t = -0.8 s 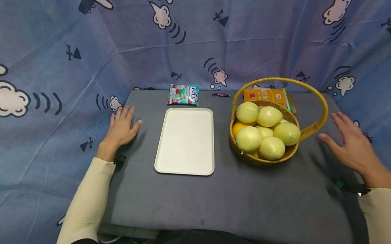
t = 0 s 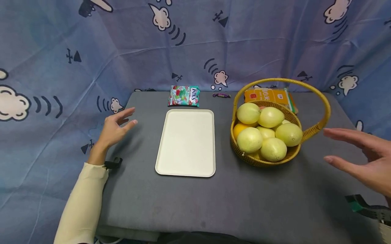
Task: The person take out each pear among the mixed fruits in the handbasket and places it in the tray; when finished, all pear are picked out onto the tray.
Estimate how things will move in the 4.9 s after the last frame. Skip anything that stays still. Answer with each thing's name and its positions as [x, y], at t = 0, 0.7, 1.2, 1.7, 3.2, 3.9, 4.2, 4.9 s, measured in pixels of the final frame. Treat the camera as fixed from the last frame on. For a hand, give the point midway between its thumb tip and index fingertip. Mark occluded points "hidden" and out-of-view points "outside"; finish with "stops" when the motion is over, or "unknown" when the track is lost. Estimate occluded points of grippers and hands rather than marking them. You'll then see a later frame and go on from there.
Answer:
pale green pear: [249, 140] [249, 140] [249, 140] [248, 140] [197, 113] [177, 109] [178, 113] [175, 114]
left hand: [144, 115] [171, 110] [175, 115] stops
right hand: [330, 140] [267, 141] [257, 144] [252, 144] [203, 113] [184, 106] [184, 110] [182, 110]

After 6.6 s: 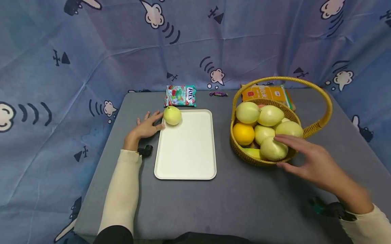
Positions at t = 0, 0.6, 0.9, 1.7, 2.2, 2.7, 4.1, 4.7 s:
pale green pear: [274, 149] [260, 146] [260, 145] [218, 126] [196, 117] [188, 109] [190, 113] [190, 113]
right hand: [282, 152] [262, 146] [262, 145] [223, 125] [201, 115] [193, 106] [197, 108] [233, 134]

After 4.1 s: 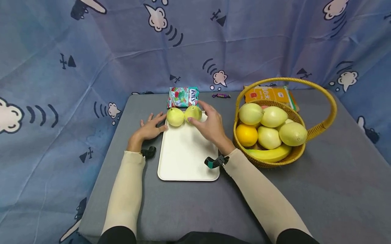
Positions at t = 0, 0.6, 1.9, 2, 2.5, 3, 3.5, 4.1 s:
pale green pear: [293, 134] [293, 134] [289, 136] [289, 136] [289, 138] [287, 138] [251, 133] [203, 133]
right hand: [199, 110] [236, 135] [290, 136] [289, 138] [290, 139] [290, 138] [255, 134] [207, 133]

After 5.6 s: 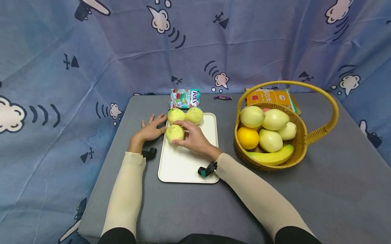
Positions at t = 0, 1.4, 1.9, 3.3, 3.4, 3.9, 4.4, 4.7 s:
pale green pear: [275, 119] [275, 119] [275, 119] [278, 121] [271, 123] [231, 128] [207, 130] [199, 130]
right hand: [180, 133] [267, 138] [284, 115] [282, 120] [274, 123] [236, 127] [211, 129] [204, 128]

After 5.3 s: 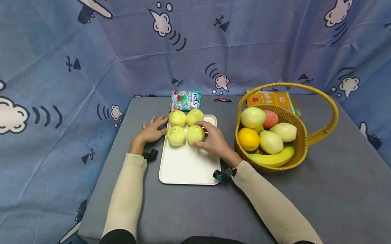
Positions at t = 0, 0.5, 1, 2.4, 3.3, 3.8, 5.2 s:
pale green pear: [253, 117] [253, 117] [253, 117] [253, 117] [267, 121] [254, 136] [175, 157]
right hand: [200, 133] [202, 133] [221, 142] [259, 116] [272, 119] [261, 135] [180, 156]

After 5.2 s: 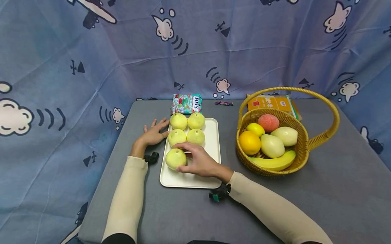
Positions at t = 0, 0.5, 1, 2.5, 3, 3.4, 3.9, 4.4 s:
pale green pear: [272, 146] [272, 146] [272, 146] [272, 146] [272, 146] [271, 145] [274, 141] [254, 147]
right hand: [182, 159] [179, 153] [183, 153] [275, 140] [273, 144] [273, 143] [277, 139] [258, 147]

